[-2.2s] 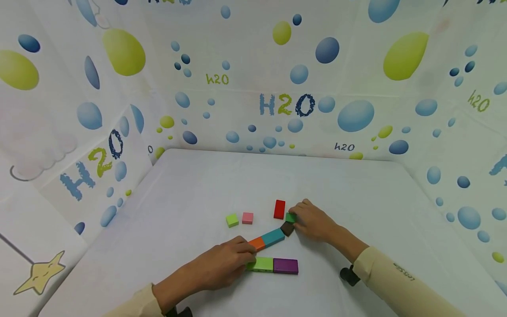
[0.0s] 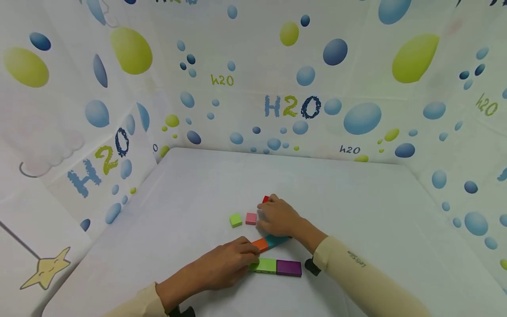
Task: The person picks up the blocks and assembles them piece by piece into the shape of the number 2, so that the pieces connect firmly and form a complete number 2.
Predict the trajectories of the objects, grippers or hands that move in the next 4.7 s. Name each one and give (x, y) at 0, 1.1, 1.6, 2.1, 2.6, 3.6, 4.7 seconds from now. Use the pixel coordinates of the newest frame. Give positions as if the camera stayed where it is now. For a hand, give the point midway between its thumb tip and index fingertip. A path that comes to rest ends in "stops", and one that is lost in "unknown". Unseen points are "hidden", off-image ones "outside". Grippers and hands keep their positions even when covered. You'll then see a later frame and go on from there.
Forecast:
small pink square block: (251, 218) (253, 218) (263, 212) (276, 206) (287, 205) (293, 209) (295, 210)
right hand: (251, 215) (249, 219) (259, 213) (271, 208) (282, 205) (289, 209) (291, 209)

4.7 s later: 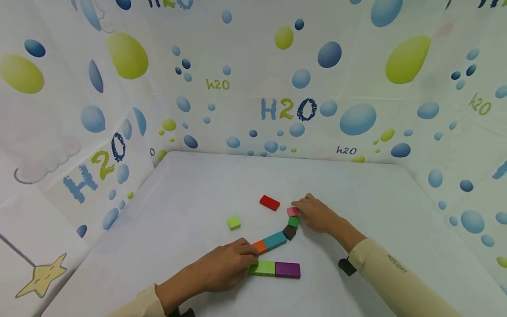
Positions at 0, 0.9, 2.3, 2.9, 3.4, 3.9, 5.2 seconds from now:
left hand: (246, 268) (241, 235) (252, 206) (259, 202) (262, 205) (265, 206) (240, 211)
right hand: (289, 210) (276, 249) stops

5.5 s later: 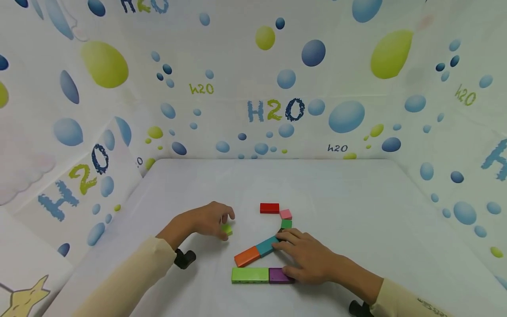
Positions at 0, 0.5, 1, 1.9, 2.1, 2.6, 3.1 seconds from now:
small lime green square block: (227, 230) (226, 231) (235, 223) (245, 215) (247, 214) (250, 213) (253, 211)
left hand: (225, 230) (219, 232) (227, 224) (238, 216) (239, 214) (243, 213) (244, 210)

